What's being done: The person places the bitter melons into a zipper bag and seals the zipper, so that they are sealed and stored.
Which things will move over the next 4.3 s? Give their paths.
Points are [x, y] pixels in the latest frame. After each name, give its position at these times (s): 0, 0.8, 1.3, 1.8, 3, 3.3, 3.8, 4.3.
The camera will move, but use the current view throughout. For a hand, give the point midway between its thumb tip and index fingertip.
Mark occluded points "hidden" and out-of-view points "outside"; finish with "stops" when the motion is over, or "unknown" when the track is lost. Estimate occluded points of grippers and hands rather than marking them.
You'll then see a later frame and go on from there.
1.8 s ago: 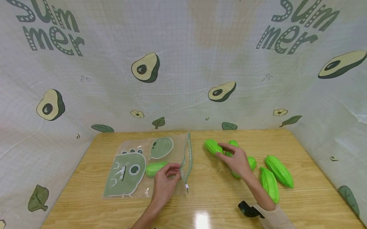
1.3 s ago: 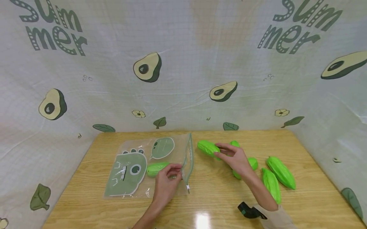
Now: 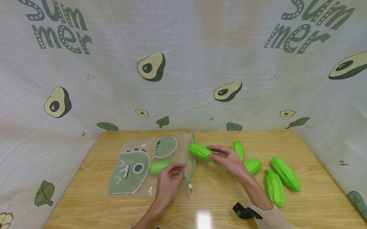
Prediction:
green bitter melon: [202, 153] [196, 155] [193, 156] [189, 157] [182, 158] [181, 159] [178, 159] [176, 159]
right hand: [210, 153] [204, 155] [201, 155] [199, 156] [192, 157] stops

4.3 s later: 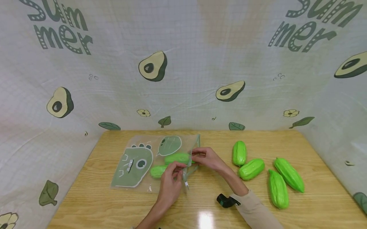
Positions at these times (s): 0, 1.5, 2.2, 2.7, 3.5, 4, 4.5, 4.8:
green bitter melon: [178, 159] [172, 159] [170, 159] stops
right hand: [191, 158] [187, 159] [184, 159] [184, 159] [184, 160] [189, 161] [193, 161] [199, 159]

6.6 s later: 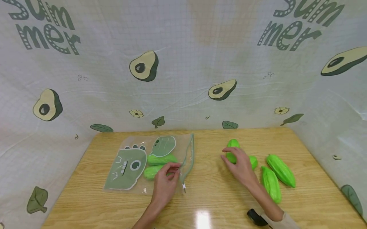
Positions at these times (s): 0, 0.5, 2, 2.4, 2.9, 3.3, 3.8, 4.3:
green bitter melon: [232, 151] [232, 151] [233, 152] [230, 150] [228, 149] [229, 149] [227, 149] [224, 149]
right hand: [224, 156] [230, 157] [230, 158] [232, 155] [229, 156] [230, 154] [229, 153] [227, 152]

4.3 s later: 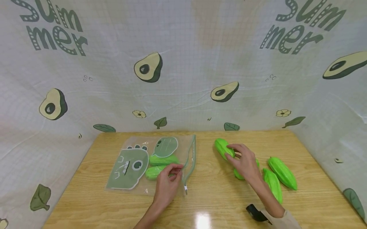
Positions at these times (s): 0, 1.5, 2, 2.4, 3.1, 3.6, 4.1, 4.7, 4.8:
green bitter melon: [225, 150] [207, 154] [204, 154] [199, 156] [193, 156] [189, 158] [187, 158] stops
right hand: [229, 153] [212, 156] [209, 157] [204, 158] [199, 158] [196, 158] [194, 158] stops

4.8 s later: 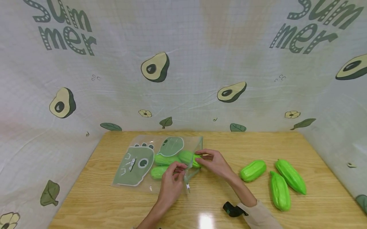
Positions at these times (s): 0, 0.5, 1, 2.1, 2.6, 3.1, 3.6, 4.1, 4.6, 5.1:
green bitter melon: [190, 159] [186, 158] [184, 159] [179, 159] [176, 159] [173, 160] stops
right hand: [197, 158] [195, 158] [192, 158] [188, 159] [186, 160] [184, 161] [184, 161] [187, 162] [192, 162] [196, 162]

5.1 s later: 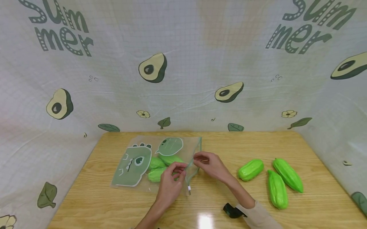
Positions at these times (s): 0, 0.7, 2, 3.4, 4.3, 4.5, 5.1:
right hand: [194, 162] [203, 163] [224, 166] [241, 179] [246, 181] [246, 181] [244, 174]

